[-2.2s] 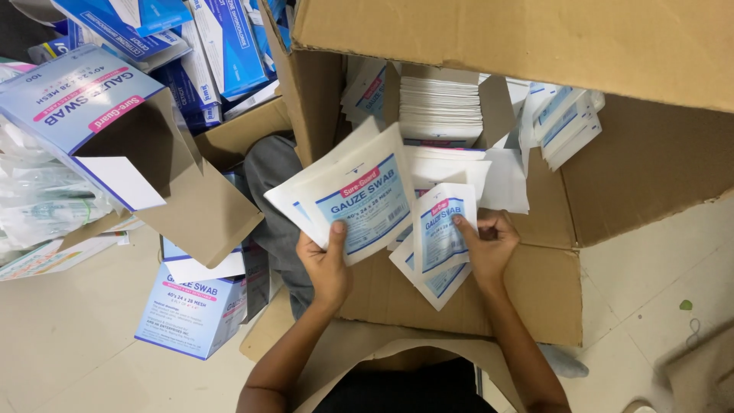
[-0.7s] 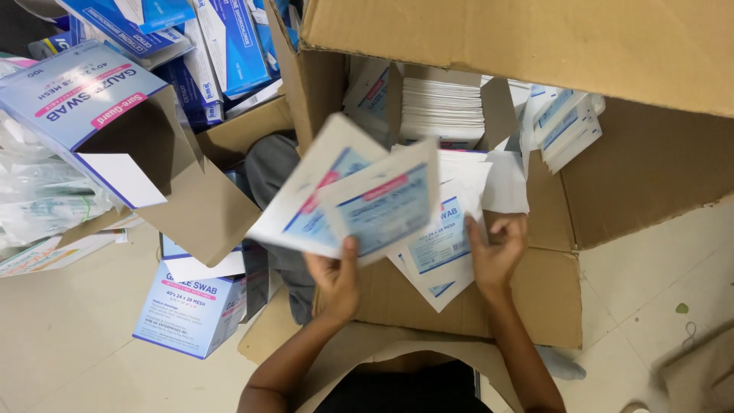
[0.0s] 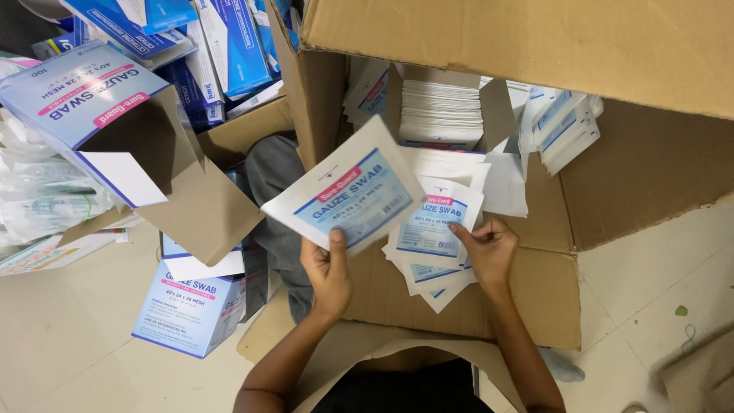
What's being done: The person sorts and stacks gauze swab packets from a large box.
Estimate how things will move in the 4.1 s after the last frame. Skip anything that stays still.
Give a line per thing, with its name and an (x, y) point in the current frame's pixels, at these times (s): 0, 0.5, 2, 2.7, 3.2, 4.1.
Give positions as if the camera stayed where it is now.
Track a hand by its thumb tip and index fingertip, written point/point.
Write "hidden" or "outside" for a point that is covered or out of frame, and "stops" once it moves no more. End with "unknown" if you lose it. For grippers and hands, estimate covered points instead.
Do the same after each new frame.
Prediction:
gauze swab packet: (346, 193) (442, 236) (426, 226) (429, 205) (439, 210) (434, 217)
left hand: (332, 233)/(335, 220) (424, 260)/(423, 240) (414, 221)/(385, 190) (422, 211)/(385, 166) (423, 214)/(391, 168) (417, 225)/(398, 188)
right hand: (456, 227)/(473, 241) (466, 232)/(486, 203) (440, 225)/(461, 197) (429, 215)/(463, 184) (436, 219)/(474, 185) (435, 228)/(450, 205)

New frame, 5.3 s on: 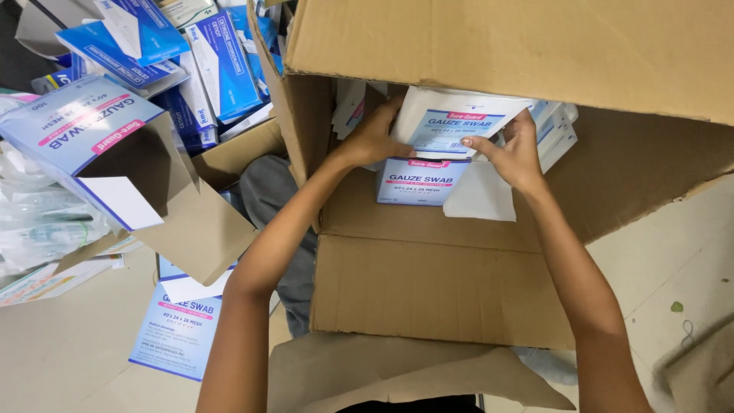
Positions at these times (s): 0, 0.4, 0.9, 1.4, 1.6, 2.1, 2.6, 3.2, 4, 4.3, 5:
stack of gauze swab packets: (456, 124) (455, 124) (457, 124) (452, 124) (447, 125) (449, 127) (436, 142) (424, 152) hidden hidden hidden
gauze swab packet: (456, 128) (455, 127) (461, 124) (455, 125) (448, 126) (449, 129) (435, 148) hidden hidden hidden hidden
left hand: (413, 157)/(419, 94) (419, 155)/(417, 105) (429, 145)/(423, 92) (420, 148)/(416, 99) (414, 141)/(412, 95) (408, 162)/(405, 92) (414, 154)/(411, 119) (422, 184)/(418, 144) (432, 201)/(431, 175) (414, 203)/(427, 182) (410, 206)/(422, 183)
right hand: (464, 141)/(487, 109) (467, 140)/(490, 105) (468, 138)/(488, 101) (462, 140)/(482, 102) (459, 139)/(479, 103) (458, 143)/(477, 109) (447, 169)/(463, 139) (412, 196)/(426, 146) (441, 201)/(453, 171) (440, 198)/(448, 172) (437, 210)/(443, 188)

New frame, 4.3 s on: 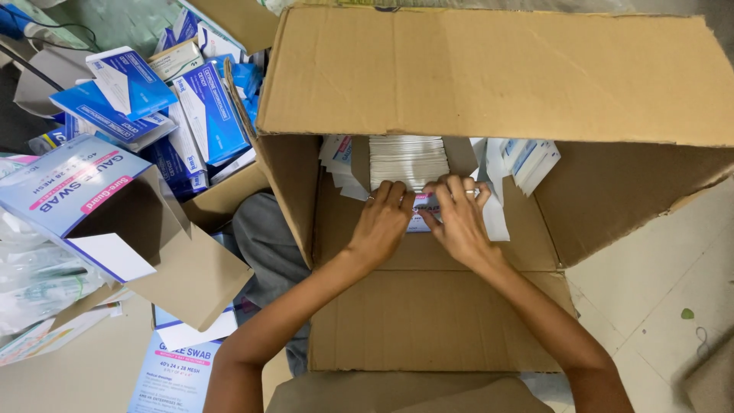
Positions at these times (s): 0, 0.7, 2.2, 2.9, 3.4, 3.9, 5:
gauze swab packet: (539, 168) (539, 168) (537, 164) (530, 193) (410, 245) (401, 219) (399, 225)
left hand: (398, 219)/(409, 198) (396, 222)/(405, 198) (422, 210)/(414, 196) (441, 271)/(440, 251) (400, 225)/(441, 218) (368, 225)/(362, 212) (369, 225)/(362, 213)
right hand: (423, 212)/(428, 186) (422, 224)/(425, 202) (533, 170)/(550, 156) (515, 220)/(523, 226) (401, 295)/(419, 293) (436, 235)/(439, 233) (427, 231)/(430, 231)

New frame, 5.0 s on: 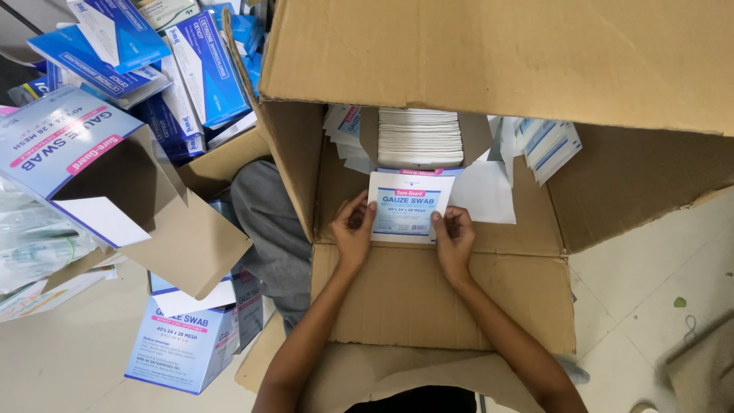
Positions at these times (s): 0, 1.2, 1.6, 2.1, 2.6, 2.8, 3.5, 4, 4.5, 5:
gauze swab packet: (408, 208) (420, 219) (421, 216) (452, 227) (419, 214) (412, 215) (408, 204) (407, 202) (397, 206) (397, 206)
gauze swab packet: hidden hidden hidden hidden hidden (556, 148) (556, 148) (548, 144) (581, 159) (448, 186)
left hand: (376, 205)/(369, 192) (379, 208)/(375, 198) (388, 224)/(382, 212) (467, 296)/(482, 277) (385, 222)/(385, 208) (377, 212)/(374, 205) (374, 203)/(373, 194) (371, 201)/(372, 197) (369, 209)/(366, 198) (418, 222)/(422, 214)
right hand: (436, 214)/(440, 215) (455, 222)/(461, 230) (458, 211)/(459, 211) (430, 225)/(397, 236) (455, 211)/(455, 208) (453, 216)/(455, 218) (465, 196)/(470, 185) (539, 167)/(558, 149) (572, 182)/(578, 182) (432, 240)/(435, 251)

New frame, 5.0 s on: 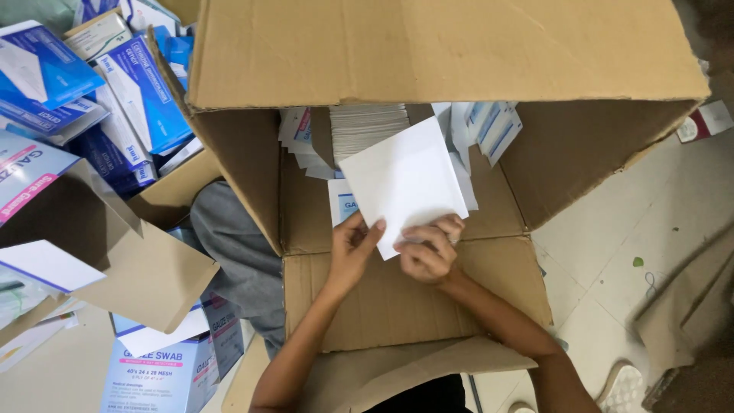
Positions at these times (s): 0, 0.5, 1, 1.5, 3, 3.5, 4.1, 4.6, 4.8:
gauze swab packet: (405, 186) (388, 198) (433, 218) (430, 226) (379, 211) (378, 213) stops
gauze swab packet: hidden hidden hidden hidden (505, 136) (505, 136) (503, 134) (533, 135) (505, 148)
left hand: (383, 225)/(386, 216) (355, 219)/(355, 207) (408, 270)/(418, 237) (390, 247)/(371, 208) (344, 218)/(338, 205) (347, 218)/(339, 207) (348, 218)/(336, 201) (340, 216)/(331, 204) (358, 224)/(352, 208)
right hand: (399, 241)/(402, 251) (418, 203)/(442, 171) (412, 233)/(401, 202) (424, 247)/(415, 212) (414, 210)/(414, 202) (428, 205)/(429, 194) (500, 144)/(502, 138) (533, 155)/(534, 151) (513, 174)/(514, 173)

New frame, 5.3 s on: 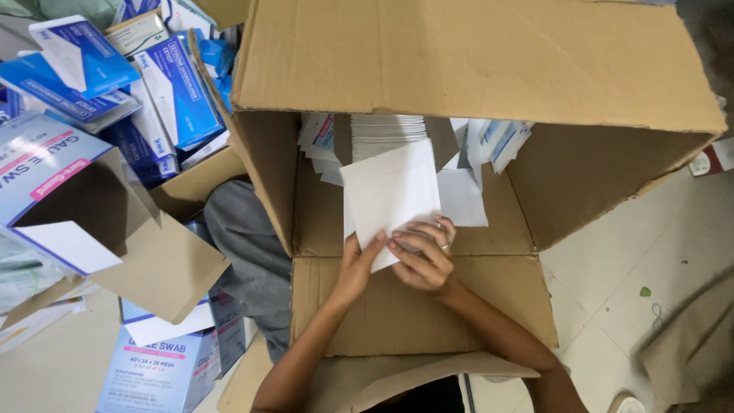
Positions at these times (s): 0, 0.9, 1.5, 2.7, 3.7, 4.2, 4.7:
gauze swab packet: (393, 201) (387, 211) (406, 211) (382, 212) (396, 251) (410, 214) (391, 218)
left hand: (380, 234)/(381, 229) (364, 229)/(372, 231) (413, 279)/(395, 242) (346, 221)/(344, 210) (355, 242)/(358, 238) (347, 219)/(336, 201) (353, 222)/(348, 208)
right hand: (394, 247)/(394, 246) (425, 228)/(425, 230) (393, 267)/(405, 255) (420, 221)/(418, 219) (440, 234)/(445, 235) (434, 229)/(433, 224) (422, 229)/(426, 219)

